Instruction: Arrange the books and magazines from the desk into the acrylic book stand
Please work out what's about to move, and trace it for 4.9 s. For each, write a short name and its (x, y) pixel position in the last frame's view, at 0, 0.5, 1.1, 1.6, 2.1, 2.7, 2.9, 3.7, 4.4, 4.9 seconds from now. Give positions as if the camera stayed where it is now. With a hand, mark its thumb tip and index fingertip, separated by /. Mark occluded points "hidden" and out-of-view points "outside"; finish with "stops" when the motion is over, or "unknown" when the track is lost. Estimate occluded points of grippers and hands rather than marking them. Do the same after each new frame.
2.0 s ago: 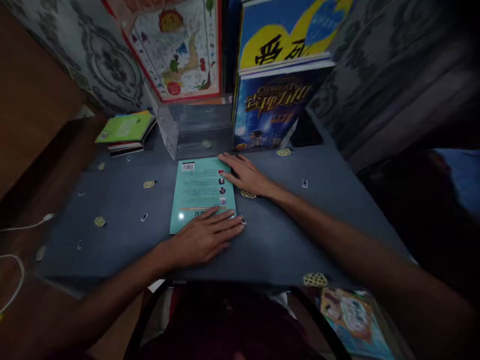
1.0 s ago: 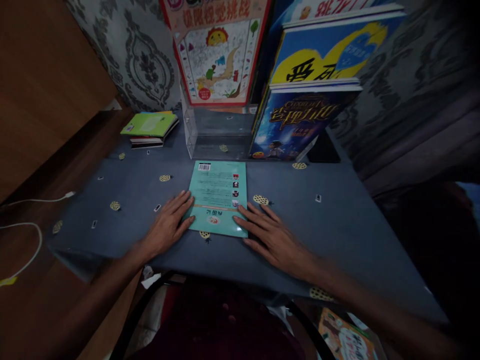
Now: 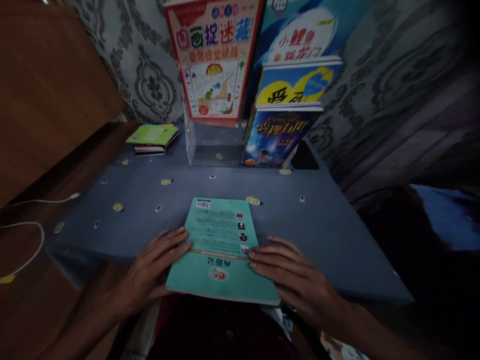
teal and white Journey to the West book: (221, 245) (223, 174) (216, 199) (217, 201) (214, 202) (217, 199) (217, 198) (201, 195) (200, 189) (191, 196)
left hand: (183, 283)/(191, 242) (187, 164)/(201, 173) (191, 184)/(185, 194) (196, 179)/(202, 171) (200, 178)/(205, 173) (232, 230)/(247, 229) (231, 231)/(247, 232) (205, 206)/(213, 198) (224, 190)/(212, 183) (203, 207)/(210, 191)
right hand: (268, 279)/(252, 262) (250, 174)/(238, 177) (232, 190)/(240, 202) (202, 191)/(194, 180) (236, 177)/(225, 170) (230, 180)/(226, 168) (229, 183)/(225, 170) (219, 216)/(213, 199) (234, 176)/(226, 170) (243, 175)/(235, 166)

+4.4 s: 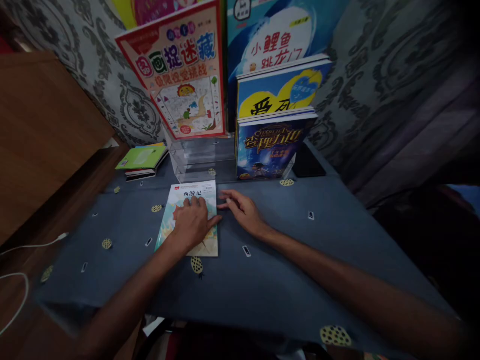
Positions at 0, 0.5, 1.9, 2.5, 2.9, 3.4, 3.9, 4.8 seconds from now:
teal and white Journey to the West book: (190, 217) (180, 226) (180, 228) (182, 219) (184, 216) (184, 220) (185, 218) (177, 217)
left hand: (218, 214)/(203, 207) (195, 238)/(202, 218) (178, 244)/(181, 229) (186, 266)/(193, 237) (191, 255)/(195, 236) (187, 248)/(194, 237) (175, 229)/(176, 215) (156, 207)/(157, 206)
right hand: (226, 199)/(216, 192) (236, 195)/(226, 187) (219, 214)/(209, 207) (209, 198)/(202, 193) (209, 206)/(199, 199) (209, 227)/(199, 225) (202, 252)/(197, 247) (204, 253)/(207, 198)

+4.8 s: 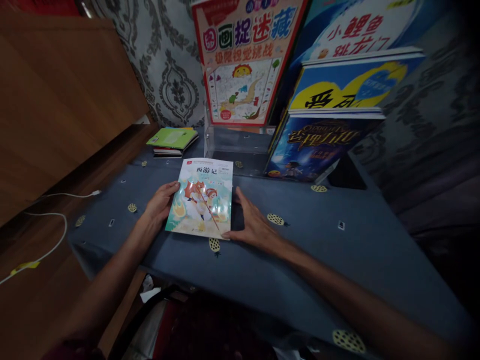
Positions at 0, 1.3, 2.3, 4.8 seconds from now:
teal and white Journey to the West book: (203, 197) (212, 202) (214, 200) (216, 200)
left hand: (184, 183)/(184, 183) (184, 200)/(197, 194) (229, 199)/(239, 192) unknown
right hand: (222, 235)/(235, 185) (241, 191)/(227, 190) (238, 189)/(234, 177) (237, 213)/(228, 202)

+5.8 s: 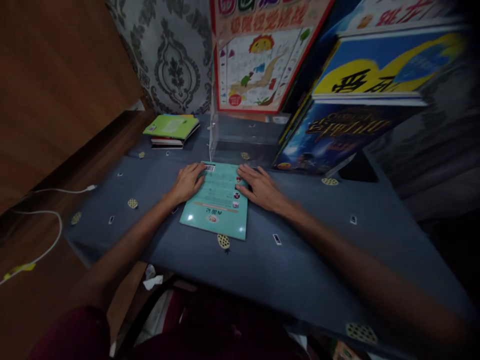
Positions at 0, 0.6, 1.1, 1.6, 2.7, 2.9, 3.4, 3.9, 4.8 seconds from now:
teal and white Journey to the West book: (217, 198) (218, 195) (216, 198) (225, 233) (244, 186) (246, 194) (228, 208) (231, 209) (240, 211)
left hand: (202, 177)/(208, 168) (202, 176)/(207, 168) (201, 177)/(207, 168) (204, 204)/(212, 191) unknown
right hand: (236, 188)/(233, 173) (200, 225)/(191, 214) (232, 194)/(232, 177) (249, 259)/(233, 233) (294, 154)/(272, 160) (286, 145)/(265, 153) (266, 177)/(258, 178) (273, 185)/(253, 188) (278, 183)/(257, 194)

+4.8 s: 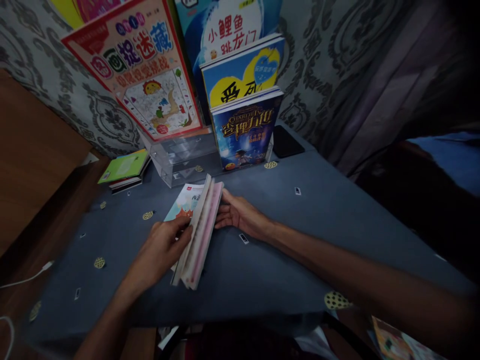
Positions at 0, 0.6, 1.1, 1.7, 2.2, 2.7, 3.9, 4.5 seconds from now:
teal and white Journey to the West book: (191, 228) (189, 227) (209, 222) (210, 222) (179, 186) (180, 194) (102, 28) (124, 66)
left hand: (197, 227)/(201, 234) (169, 199)/(171, 199) (173, 199)/(183, 202) (172, 201)/(183, 203) (132, 180)/(150, 181) (135, 192)/(156, 192) (56, 59)/(79, 64) (83, 80)/(102, 77)
right hand: (218, 188)/(205, 205) (209, 211)/(203, 198) (221, 188)/(217, 186) (221, 188)/(216, 188) (197, 159)/(191, 160) (202, 179)/(196, 179) (137, 11)/(138, 9) (150, 46)/(153, 46)

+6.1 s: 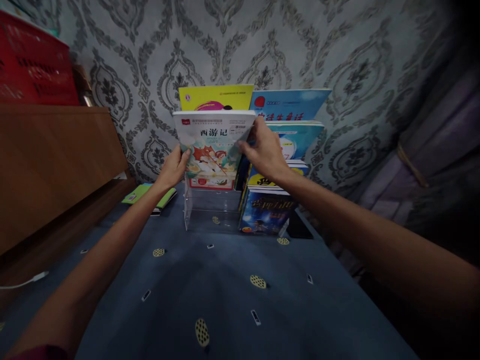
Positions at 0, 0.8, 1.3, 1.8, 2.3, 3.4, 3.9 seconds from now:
teal and white Journey to the West book: (212, 150) (212, 160) (213, 159) (214, 159) (214, 158) (216, 162) (216, 162)
left hand: (191, 149)/(191, 150) (190, 159)/(186, 160) (189, 151)/(191, 150) (189, 150)/(192, 149) (193, 149)/(193, 145) (250, 126)/(245, 125) (248, 131)/(246, 121)
right hand: (235, 136)/(237, 118) (240, 133)/(227, 131) (238, 131)/(227, 126) (239, 128)/(229, 124) (250, 122)/(240, 128) (300, 121)/(300, 124) (307, 119)/(307, 125)

